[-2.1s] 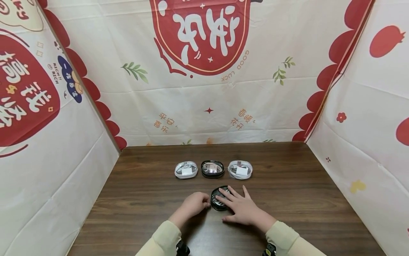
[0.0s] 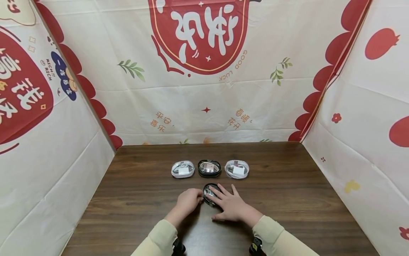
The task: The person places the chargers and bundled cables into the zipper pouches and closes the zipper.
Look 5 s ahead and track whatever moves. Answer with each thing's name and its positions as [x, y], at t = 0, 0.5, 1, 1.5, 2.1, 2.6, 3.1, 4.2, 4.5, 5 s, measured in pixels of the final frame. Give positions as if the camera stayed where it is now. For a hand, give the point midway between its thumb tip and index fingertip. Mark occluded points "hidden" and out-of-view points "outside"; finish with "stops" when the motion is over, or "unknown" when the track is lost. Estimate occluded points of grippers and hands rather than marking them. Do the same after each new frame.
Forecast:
black oval zipper pouch with clear window: [213, 195] [214, 195] [213, 194] [212, 193] [214, 192] [223, 191] [232, 200] [234, 200] [241, 196] [260, 186]
left hand: [208, 200] [210, 202] [207, 198] [207, 187] [219, 194] [222, 193] [228, 199] [235, 188] [234, 184] [239, 183]

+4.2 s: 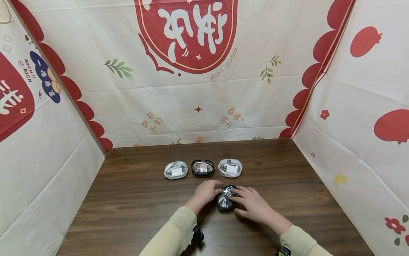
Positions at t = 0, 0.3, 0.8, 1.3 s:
black oval zipper pouch with clear window: [228, 198] [235, 194] [253, 183] [257, 173]
left hand: [229, 187] [227, 182] [232, 182] [234, 181]
right hand: [239, 204] [246, 200] [261, 189] [265, 178]

